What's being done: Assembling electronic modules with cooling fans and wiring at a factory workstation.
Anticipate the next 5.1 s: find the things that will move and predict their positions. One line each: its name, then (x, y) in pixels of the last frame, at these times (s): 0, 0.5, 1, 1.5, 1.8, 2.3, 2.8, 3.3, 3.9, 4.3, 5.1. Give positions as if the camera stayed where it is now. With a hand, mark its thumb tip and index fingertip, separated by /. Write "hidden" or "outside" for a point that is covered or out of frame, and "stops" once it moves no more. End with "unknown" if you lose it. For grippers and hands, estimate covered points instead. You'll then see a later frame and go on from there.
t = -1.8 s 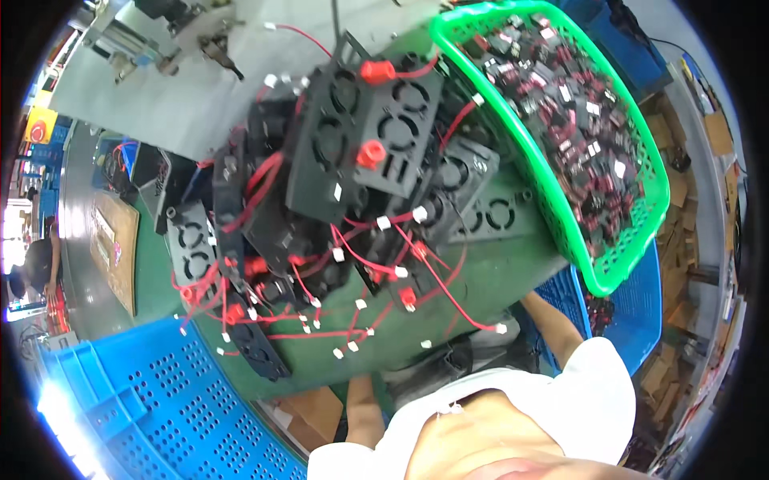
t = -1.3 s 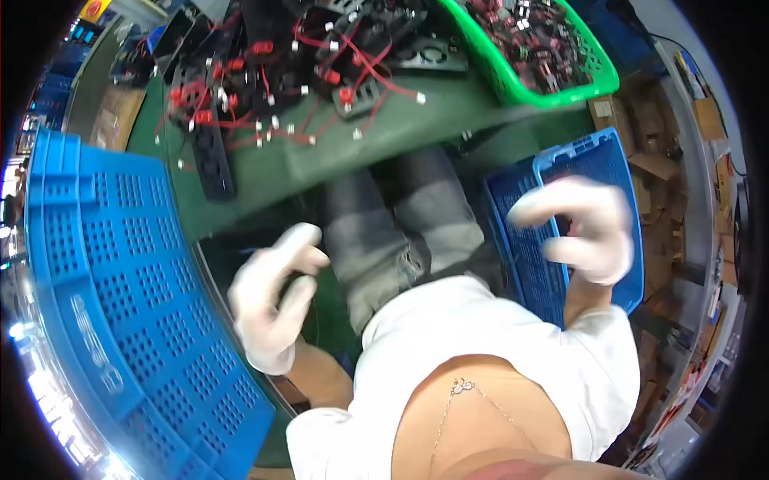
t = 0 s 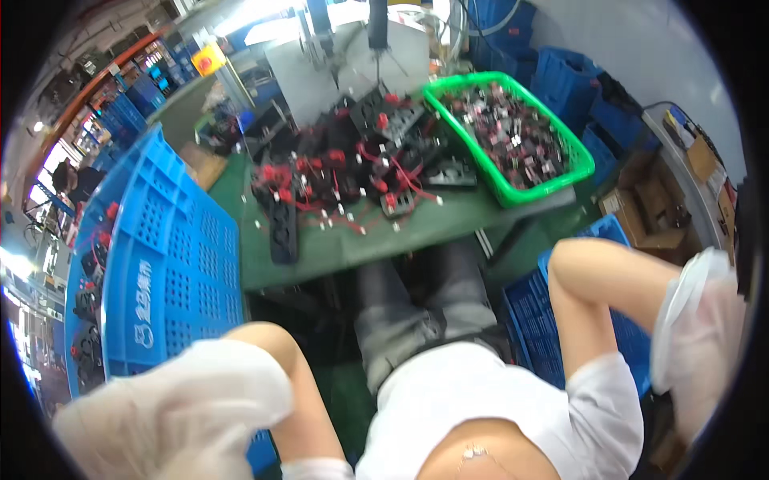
black fan panel with red terminal: (368, 110) (368, 110) (369, 97) (351, 85) (279, 97) (257, 97) (215, 132) (331, 289) (418, 277) (414, 288) (421, 276)
black fan panel with red terminal: hidden hidden hidden hidden hidden (302, 207) (311, 243) (311, 225) stops
small fuse holder module: hidden hidden hidden hidden (494, 97) (446, 112) (410, 158) (369, 210) (429, 224) hidden hidden
left hand: (151, 371)/(121, 339) (226, 292)/(182, 249) (366, 109)/(354, 98) (356, 86)/(342, 72) (274, 88)/(260, 75) (242, 81)/(222, 71) (200, 102)/(196, 95) (319, 273)/(327, 256) (412, 272)/(409, 254) (405, 278)/(409, 263) (410, 286)/(411, 254)

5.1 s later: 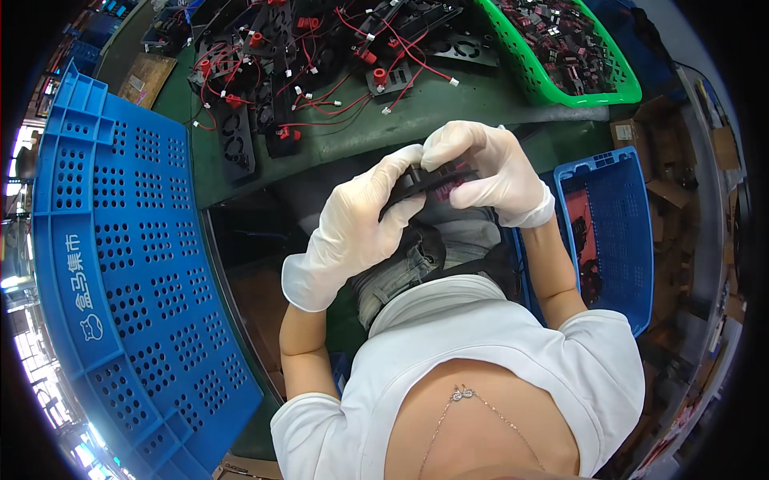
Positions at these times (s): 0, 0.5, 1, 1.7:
black fan panel with red terminal: (427, 182) (395, 188) (327, 191) (324, 195)
left hand: (411, 196)/(415, 151) (406, 191)/(400, 147) (311, 178)/(310, 158) (310, 180)/(313, 166)
right hand: (447, 197)/(433, 164) (411, 145)/(397, 139) unknown

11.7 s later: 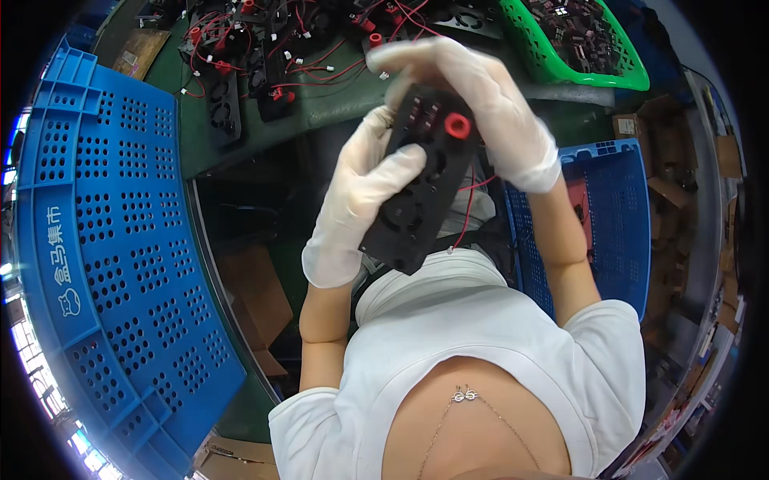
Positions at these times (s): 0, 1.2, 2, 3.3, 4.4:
black fan panel with red terminal: (272, 74) (241, 74) outside outside outside
left hand: (421, 146)/(417, 102) (219, 87)/(227, 79) outside outside outside
right hand: (451, 51)/(399, 51) (563, 28)/(551, 9) outside outside outside

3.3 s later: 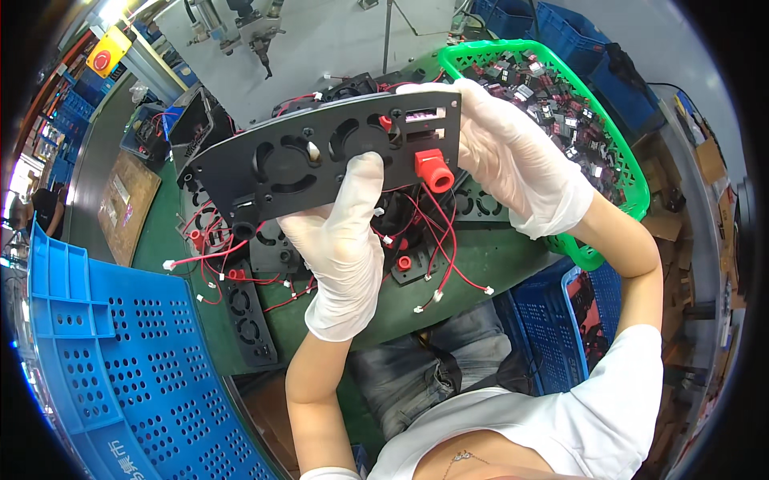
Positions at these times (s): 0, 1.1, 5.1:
black fan panel with red terminal: (324, 154) (453, 195) (453, 231)
small fuse holder module: (423, 116) (464, 123) (462, 168)
left hand: (374, 156)/(316, 126) (408, 153)/(443, 133) (472, 198)/(465, 176)
right hand: (468, 79)/(400, 93) (447, 82)/(424, 101) unknown

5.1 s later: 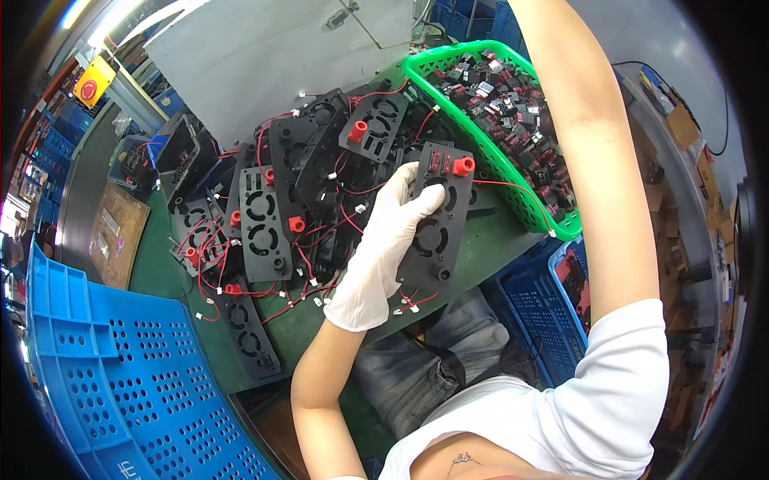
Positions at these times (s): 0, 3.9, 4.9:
black fan panel with red terminal: (437, 216) (444, 235) (454, 239)
hanging auto-feed screwdriver: hidden (461, 144) (332, 75)
left hand: (451, 188)/(444, 171) (445, 199)/(441, 187) (489, 219)/(482, 172)
right hand: outside (391, 31)/(379, 16) (505, 174)/(482, 100)

